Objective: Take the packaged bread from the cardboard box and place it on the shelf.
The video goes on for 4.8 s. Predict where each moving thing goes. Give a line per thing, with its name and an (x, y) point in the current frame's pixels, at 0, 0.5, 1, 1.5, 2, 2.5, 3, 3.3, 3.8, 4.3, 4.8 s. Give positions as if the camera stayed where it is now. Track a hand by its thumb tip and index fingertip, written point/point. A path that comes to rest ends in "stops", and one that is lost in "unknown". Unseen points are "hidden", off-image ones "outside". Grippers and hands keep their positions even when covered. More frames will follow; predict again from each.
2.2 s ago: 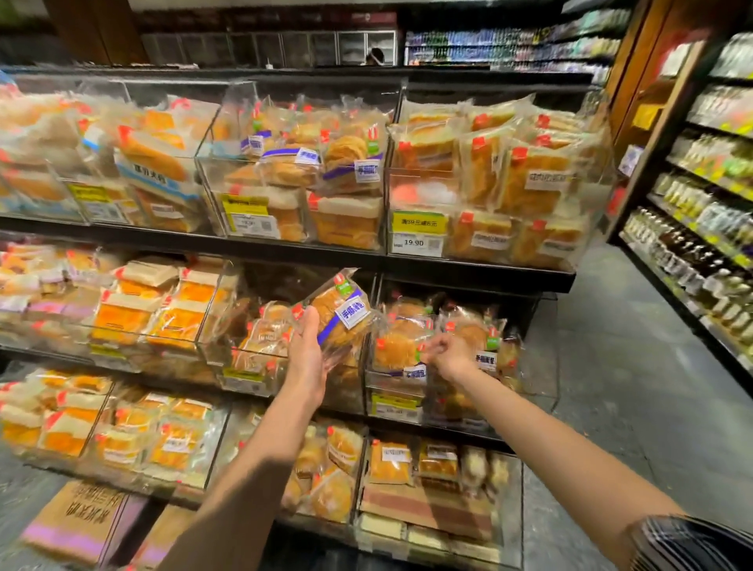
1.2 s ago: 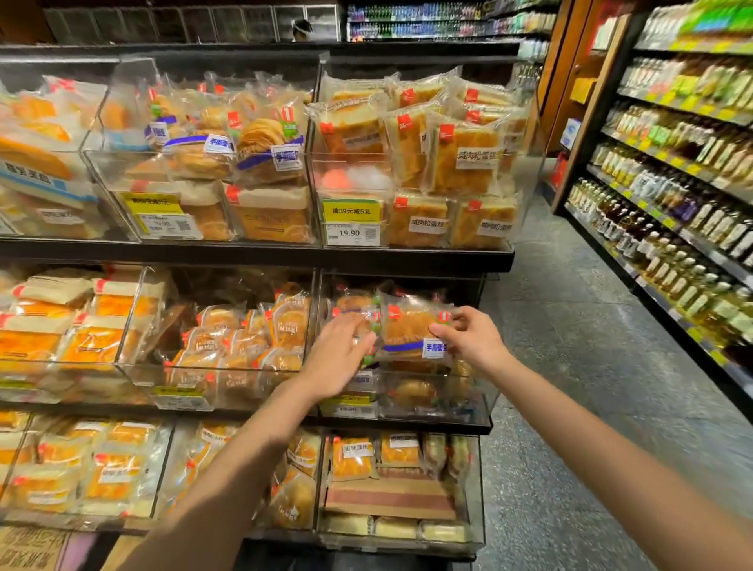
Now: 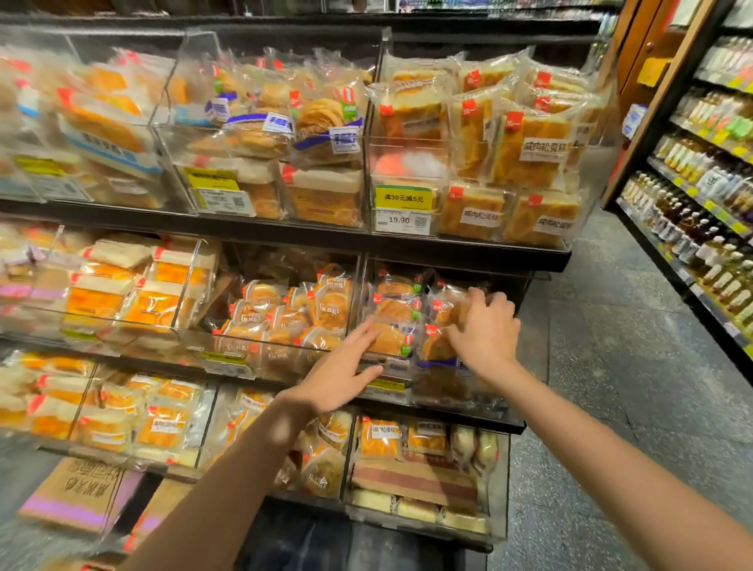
left hand: (385, 365)/(386, 322) (48, 523)/(69, 492) outside outside outside outside outside outside outside outside outside
right hand: (451, 323)/(476, 289) (125, 412)/(126, 422) outside outside outside outside outside outside outside outside outside

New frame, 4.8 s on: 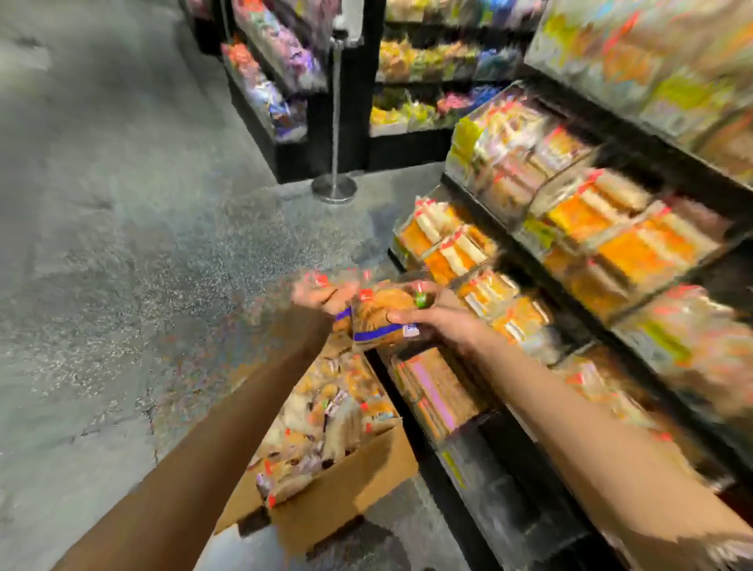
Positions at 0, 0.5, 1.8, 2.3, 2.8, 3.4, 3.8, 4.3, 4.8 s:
round bread pack with blue stripe: (329, 298) (732, 313) outside outside outside outside outside outside hidden
round bread pack with blue stripe: (389, 316) outside outside outside outside outside stops
left hand: (347, 292)/(350, 311) (741, 336)/(735, 334) outside outside outside outside outside outside outside
right hand: (385, 322)/(397, 300) (742, 378)/outside outside outside outside outside outside outside outside

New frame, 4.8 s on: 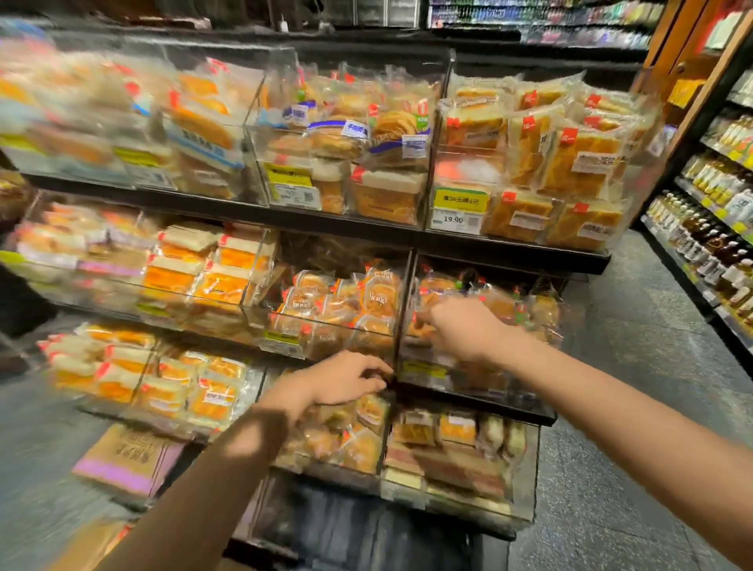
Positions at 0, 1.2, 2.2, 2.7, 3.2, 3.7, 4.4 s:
round bread pack with blue stripe: hidden outside outside outside outside outside (44, 369)
left hand: (385, 383)/(394, 370) outside outside outside outside outside outside
right hand: (426, 326)/(421, 319) outside outside outside outside outside (92, 366)/(96, 359)

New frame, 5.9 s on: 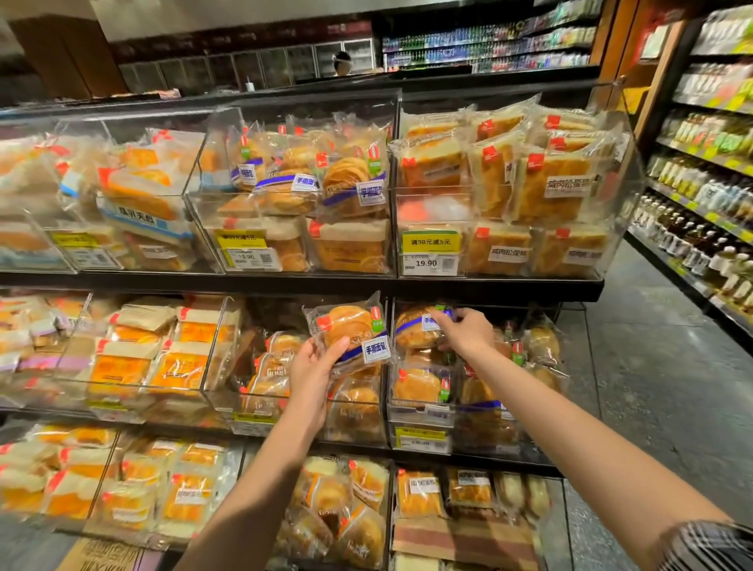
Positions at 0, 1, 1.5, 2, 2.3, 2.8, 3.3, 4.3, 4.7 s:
round bread pack with blue stripe: (351, 333) (439, 335) (498, 331) stops
left hand: (350, 342)/(344, 333) (440, 339)/(428, 334) (447, 361)/(445, 329) (454, 357)/(448, 331) (449, 356)/(446, 331) (233, 475)/(249, 462) outside outside outside
right hand: (432, 309)/(447, 318) (453, 351)/(471, 336) (514, 321)/(535, 325) (480, 358)/(484, 327) (480, 355)/(484, 330) (281, 402)/(280, 398) outside outside outside

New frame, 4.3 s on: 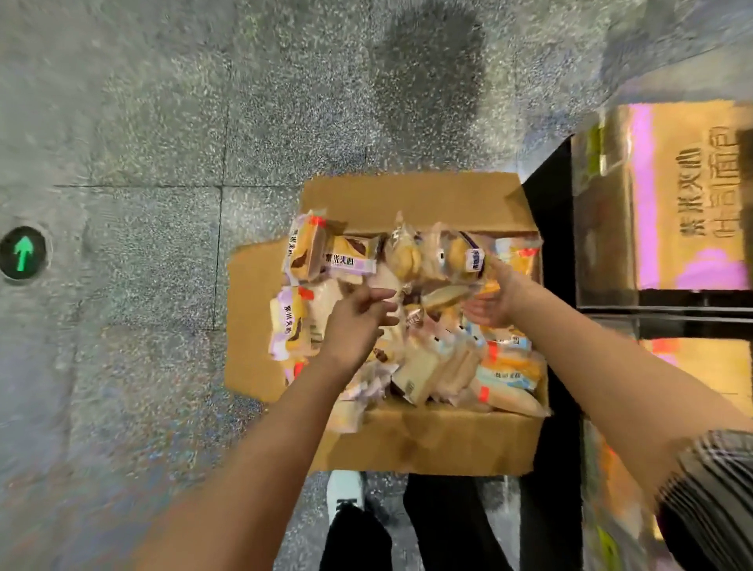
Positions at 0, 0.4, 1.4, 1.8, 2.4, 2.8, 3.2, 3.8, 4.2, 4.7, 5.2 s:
round bread pack with blue stripe: (459, 254) (485, 271) (318, 355) (303, 355) hidden hidden hidden hidden hidden hidden hidden
round bread pack with blue stripe: (402, 255) (402, 255) (401, 258) (364, 283) hidden hidden hidden hidden hidden hidden hidden
left hand: (381, 305)/(395, 296) (379, 317)/(382, 306) (297, 340)/(240, 326) (289, 317)/(309, 325) unknown
right hand: (475, 255)/(467, 296) (479, 289)/(481, 296) (421, 264)/(422, 264) (424, 300)/(399, 279) unknown

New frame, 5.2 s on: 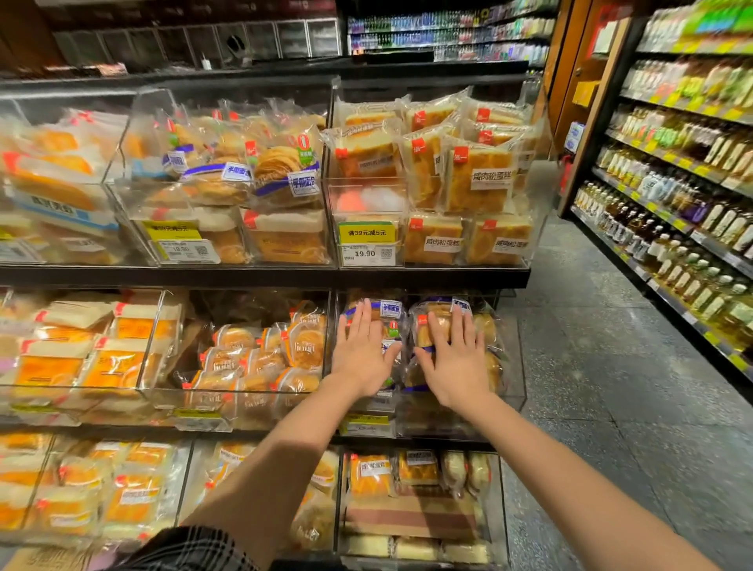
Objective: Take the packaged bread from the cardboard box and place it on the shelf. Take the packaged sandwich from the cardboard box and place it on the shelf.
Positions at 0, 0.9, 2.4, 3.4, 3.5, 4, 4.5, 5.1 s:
left hand: (399, 339)/(378, 318) outside outside outside outside outside outside outside
right hand: (418, 344)/(434, 308) (64, 504)/(70, 506) outside outside outside outside outside outside

